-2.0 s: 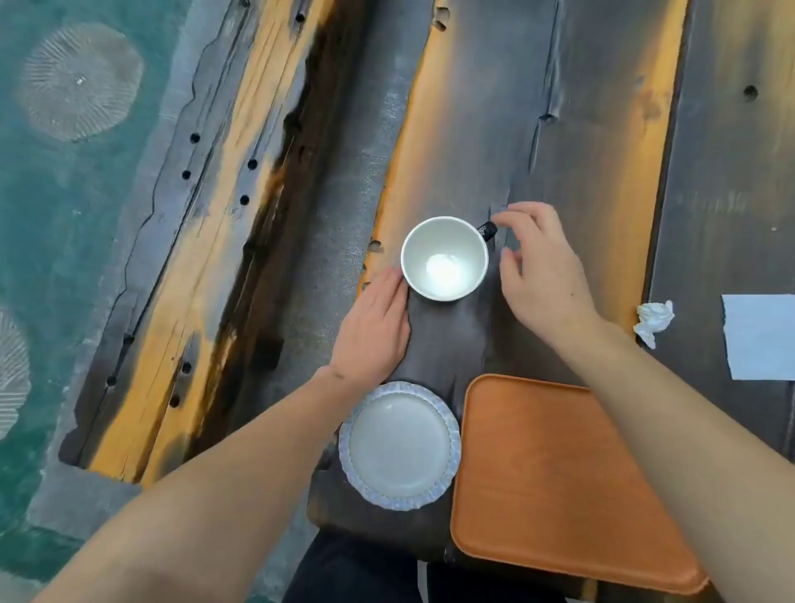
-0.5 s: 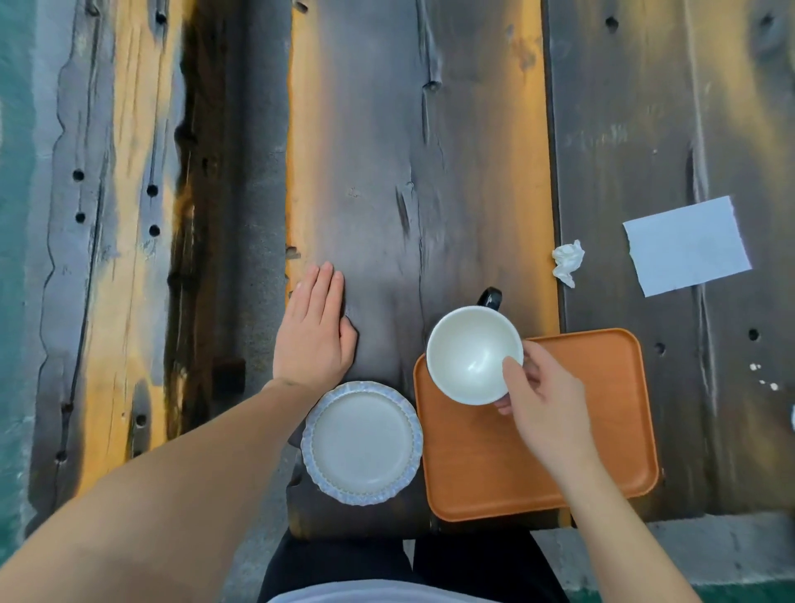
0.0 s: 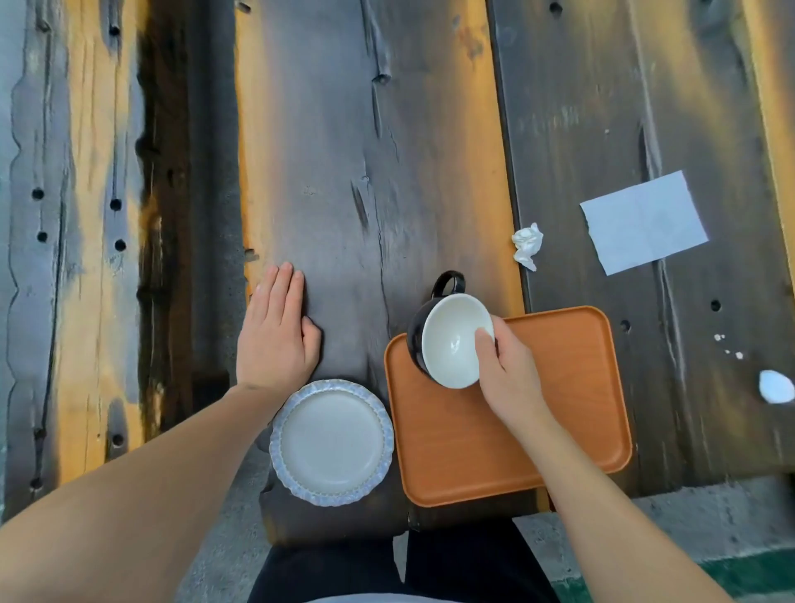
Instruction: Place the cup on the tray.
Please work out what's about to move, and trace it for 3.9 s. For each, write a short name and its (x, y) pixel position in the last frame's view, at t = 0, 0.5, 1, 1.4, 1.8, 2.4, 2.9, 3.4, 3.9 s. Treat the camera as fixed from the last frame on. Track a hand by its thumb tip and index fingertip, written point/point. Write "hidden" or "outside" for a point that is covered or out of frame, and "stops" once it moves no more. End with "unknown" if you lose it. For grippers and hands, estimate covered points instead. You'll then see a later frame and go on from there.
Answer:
black cup with white interior: (451, 339) (443, 356) (433, 373) (427, 367) (434, 368) (427, 360) stops
right hand: (480, 330)/(463, 316) (478, 345)/(464, 331) (463, 356)/(451, 337) (458, 353)/(446, 334) (456, 388)/(461, 379) (429, 412)/(468, 309) (421, 410)/(445, 304) (385, 455)/(396, 436) (375, 437)/(389, 418)

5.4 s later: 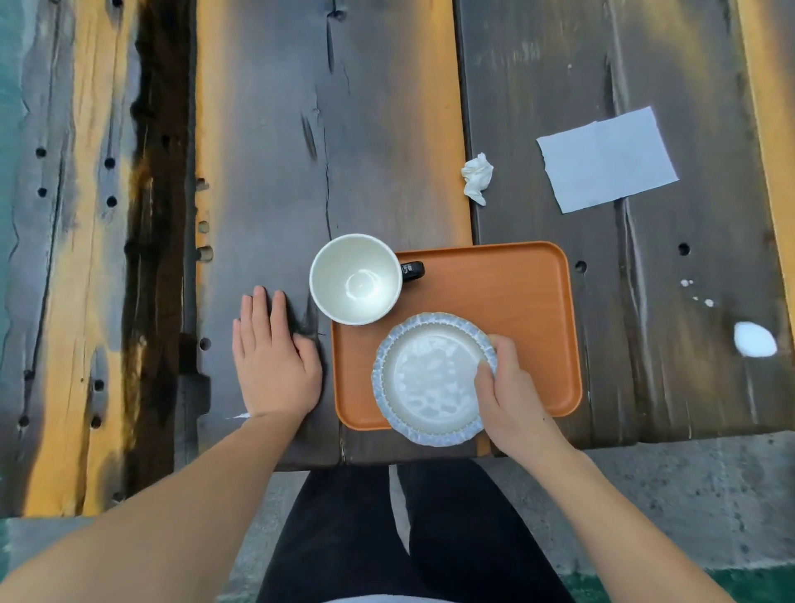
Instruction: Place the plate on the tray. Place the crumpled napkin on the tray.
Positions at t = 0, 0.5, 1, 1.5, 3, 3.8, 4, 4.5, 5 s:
blue-rimmed plate: (434, 379) (422, 371) (422, 367) (425, 367) (416, 367) (434, 340) stops
crumpled white napkin: (477, 177) (477, 177) (477, 177) (477, 177) (477, 177) (477, 177) (477, 177) (477, 190) (470, 268)
left hand: (294, 334)/(274, 295) (293, 331)/(272, 295) (293, 332)/(274, 295) (293, 330)/(274, 295) (285, 296)/(280, 287) (437, 165)/(422, 158) (428, 176)/(421, 158) (433, 165)/(429, 129) (434, 164)/(427, 127)
right hand: (480, 361)/(472, 346) (436, 372)/(451, 317) (428, 382)/(454, 320) (470, 358)/(478, 324) (462, 356)/(467, 361) (511, 192)/(514, 182) (486, 176)/(495, 151) (477, 198)/(471, 176) (469, 276)/(463, 255)

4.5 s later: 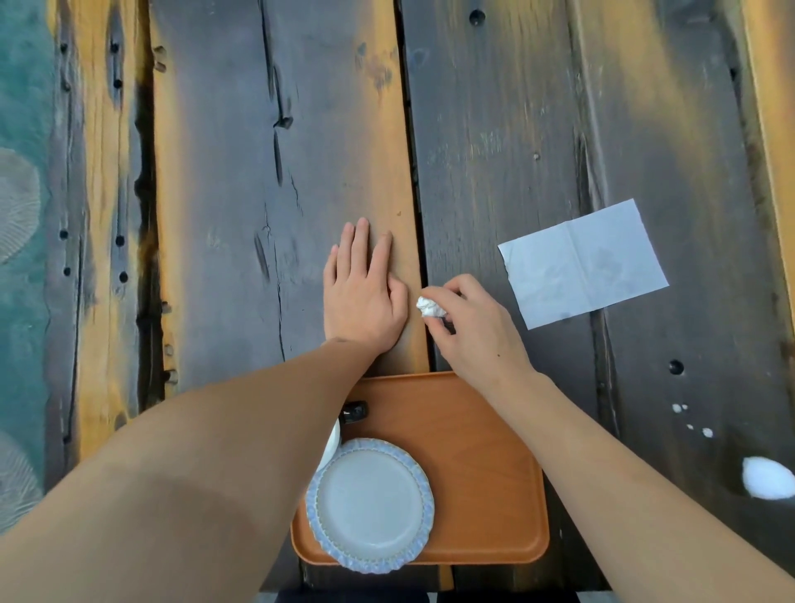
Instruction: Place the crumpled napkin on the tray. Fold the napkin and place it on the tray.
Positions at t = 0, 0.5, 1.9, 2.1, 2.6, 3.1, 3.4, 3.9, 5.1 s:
crumpled white napkin: (431, 307) (418, 405) (415, 416) stops
white paper napkin: (583, 264) (583, 264) (583, 264) (583, 264) (584, 264) (582, 265) (572, 269) (631, 255) (550, 500)
white paper napkin: outside outside outside outside outside outside outside outside (665, 482)
left hand: (387, 277)/(383, 235) (387, 276)/(380, 234) (454, 277)/(446, 263) (561, 301)/(553, 292) (613, 258)/(558, 268) (591, 253)/(574, 280) (583, 255)/(537, 266) (604, 248)/(606, 250) (530, 492)/(530, 501)
right hand: (431, 317)/(424, 292) (417, 414)/(410, 391) (673, 415)/(688, 399) outside outside outside outside outside (710, 506)/(736, 526)

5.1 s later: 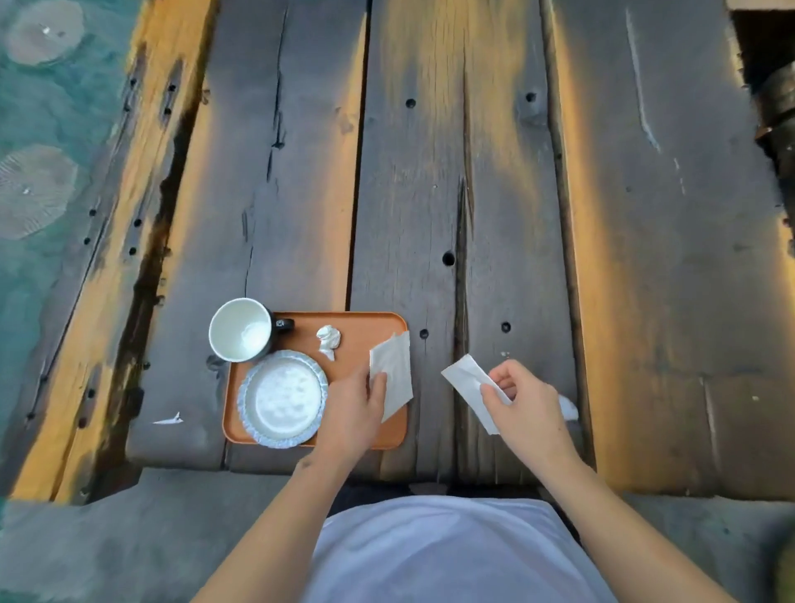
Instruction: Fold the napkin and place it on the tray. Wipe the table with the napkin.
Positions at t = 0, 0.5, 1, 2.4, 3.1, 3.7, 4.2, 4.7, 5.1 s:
white paper napkin: (390, 375) (336, 368) (362, 388) (381, 402) stops
white paper napkin: (478, 392) (404, 404) (416, 390) (384, 405) (373, 397) (371, 396) (373, 400) (366, 399) (366, 399)
left hand: (379, 369)/(380, 379) (330, 384)/(324, 392) (359, 384)/(346, 362) (368, 397)/(366, 395) (340, 388)/(342, 377) (332, 395)/(335, 377) (345, 384)/(344, 371) (408, 271)/(410, 249) (413, 265)/(417, 239)
right hand: (486, 387)/(490, 390) (410, 414)/(407, 419) (418, 398)/(421, 400) (403, 396)/(400, 397) (386, 383)/(390, 383) (390, 392)/(397, 396) (390, 390)/(398, 392) (382, 396)/(392, 402) (384, 398)/(389, 409)

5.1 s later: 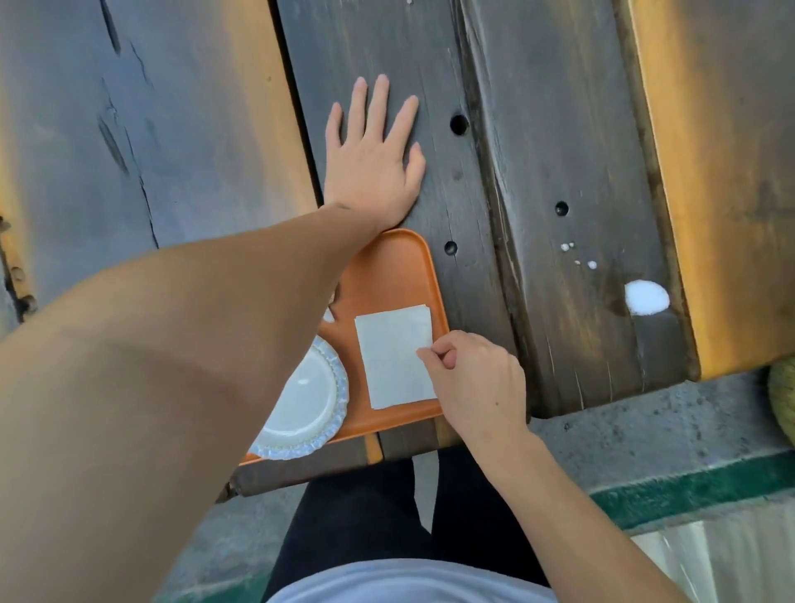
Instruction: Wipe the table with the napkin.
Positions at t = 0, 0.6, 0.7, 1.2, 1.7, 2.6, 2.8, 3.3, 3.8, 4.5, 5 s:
white paper napkin: (396, 356) (397, 353) (396, 353) (560, 307) (621, 208) (587, 353) (597, 353) (577, 223) (629, 218) (686, 302) (617, 291)
left hand: (411, 144)/(404, 101) (409, 145)/(403, 103) (408, 147)/(401, 104) (505, 161)/(488, 108) (528, 315)/(494, 275) (532, 317)/(508, 274) (529, 316)/(509, 273) (522, 318)/(506, 274) (524, 317)/(505, 273) (521, 322)/(506, 274) (526, 320)/(513, 276)
right hand: (422, 348)/(432, 361) (415, 350)/(433, 333) (409, 349)/(426, 324) (563, 303)/(566, 305) (652, 224)/(638, 187) (599, 392)/(580, 344) (586, 390)/(586, 338) (612, 225)/(585, 215) (676, 220)/(666, 201) (699, 292)/(691, 286) (637, 292)/(625, 293)

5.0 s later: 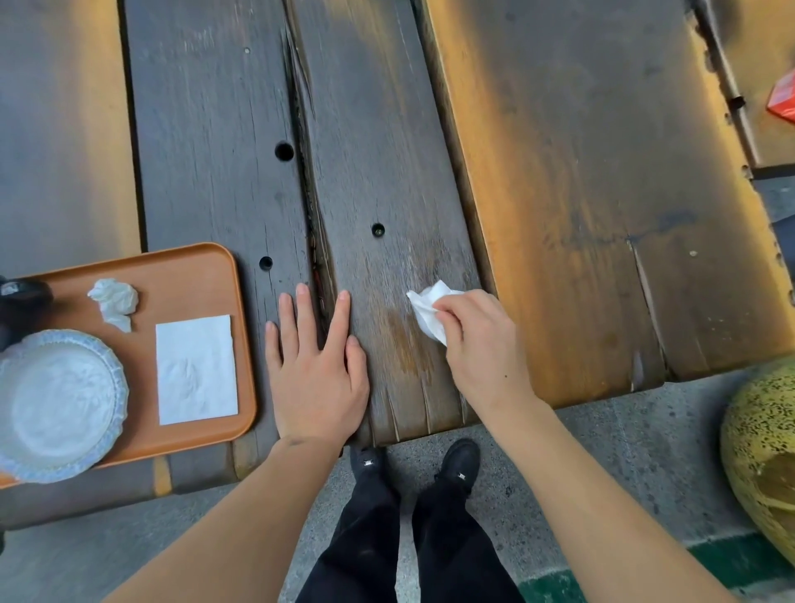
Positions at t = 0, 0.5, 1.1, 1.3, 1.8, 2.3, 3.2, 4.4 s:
white paper napkin: (435, 311) (404, 232) (507, 350) (489, 322) (466, 325) (434, 403) (433, 438) (484, 334)
right hand: (449, 312)/(442, 313) (412, 217)/(407, 218) (520, 355)/(513, 349) (505, 326)/(498, 322) (490, 337)/(473, 327) (464, 428)/(436, 419) (477, 465)/(439, 456) (502, 336)/(500, 344)

